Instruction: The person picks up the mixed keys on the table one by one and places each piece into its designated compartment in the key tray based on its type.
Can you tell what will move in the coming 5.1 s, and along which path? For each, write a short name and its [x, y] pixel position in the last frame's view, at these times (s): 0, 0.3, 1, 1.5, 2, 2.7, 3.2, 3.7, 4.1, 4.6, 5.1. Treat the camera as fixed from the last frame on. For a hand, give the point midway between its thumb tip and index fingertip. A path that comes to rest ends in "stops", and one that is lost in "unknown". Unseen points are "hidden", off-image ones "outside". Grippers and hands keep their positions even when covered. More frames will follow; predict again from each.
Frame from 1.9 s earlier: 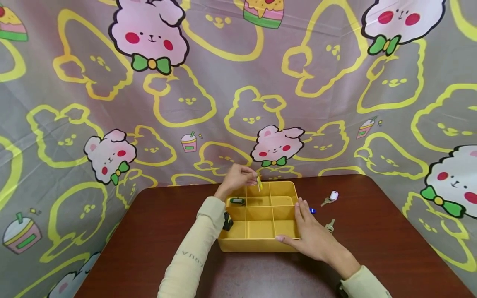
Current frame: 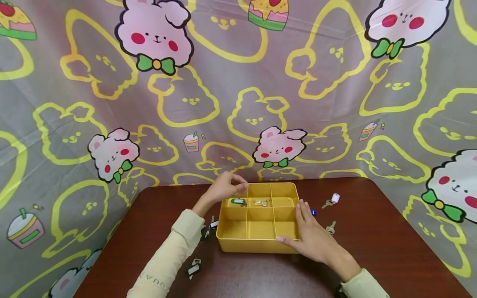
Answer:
left hand: [248, 187] [244, 192] [238, 201] [232, 206] [226, 213] [217, 228] [213, 237] [211, 245] [209, 256] [202, 263] [200, 264]

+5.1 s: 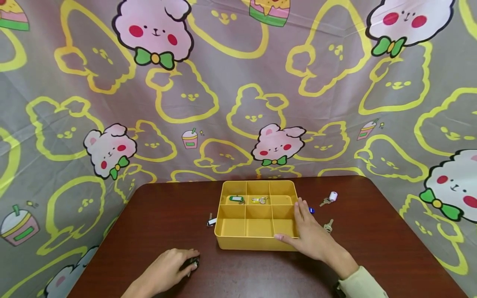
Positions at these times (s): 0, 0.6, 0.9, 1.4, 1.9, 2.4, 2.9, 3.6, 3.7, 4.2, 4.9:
key with black tag: [193, 264] [192, 266] [192, 266] [194, 265] [194, 266] [194, 266] [195, 265] [196, 260] [197, 259] [198, 255] [201, 240]
left hand: [197, 262] [196, 263] [197, 263] [199, 264] [197, 262] [195, 263] [197, 261] [197, 253] [197, 253] [199, 248] [198, 234]

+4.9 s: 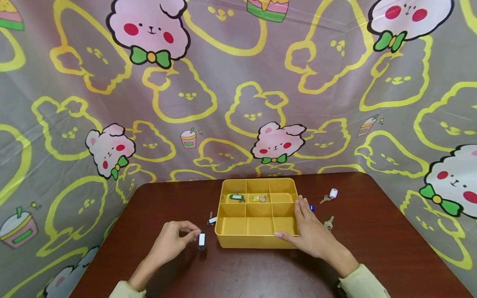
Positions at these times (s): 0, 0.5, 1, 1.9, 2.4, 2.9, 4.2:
key with black tag: [202, 240] [207, 228] [211, 220] [223, 206] [229, 200] [237, 195] [250, 190]
left hand: [199, 234] [201, 225] [208, 216] [220, 200] [226, 193] [233, 188] [247, 182]

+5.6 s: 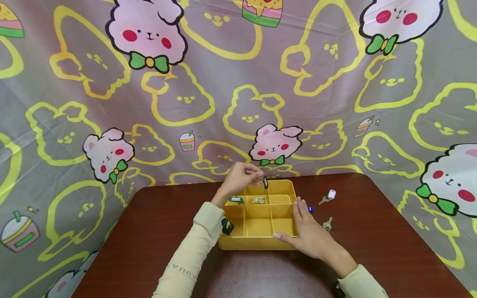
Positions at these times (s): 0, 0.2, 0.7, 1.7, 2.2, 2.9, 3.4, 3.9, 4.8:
key with black tag: [265, 182] [268, 181] [273, 178] [278, 180] [279, 181] [283, 199] stops
left hand: [263, 175] [267, 173] [272, 170] [277, 173] [277, 174] [274, 173] [263, 173] [251, 176] [229, 188]

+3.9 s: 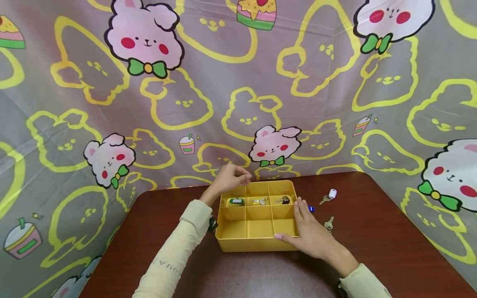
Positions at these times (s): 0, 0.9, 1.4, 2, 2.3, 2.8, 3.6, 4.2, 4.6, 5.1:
left hand: [251, 178] [229, 189] [221, 200] [215, 211] [215, 219] [213, 226] [212, 228] [210, 230] [209, 232] [204, 232]

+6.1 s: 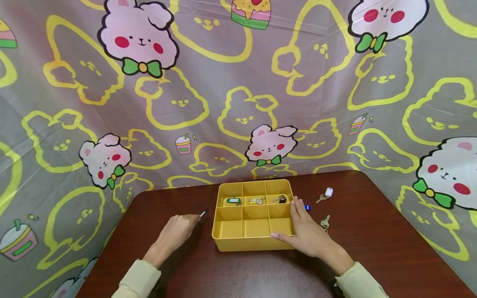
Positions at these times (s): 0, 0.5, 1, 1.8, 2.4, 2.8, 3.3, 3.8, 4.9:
key with black tag: [202, 215] [201, 217] [202, 207] [209, 192] [215, 187] [222, 182] [235, 178] [245, 176] [266, 176]
left hand: [197, 222] [198, 211] [200, 202] [206, 186] [213, 178] [220, 174] [232, 167] [241, 165] [264, 166]

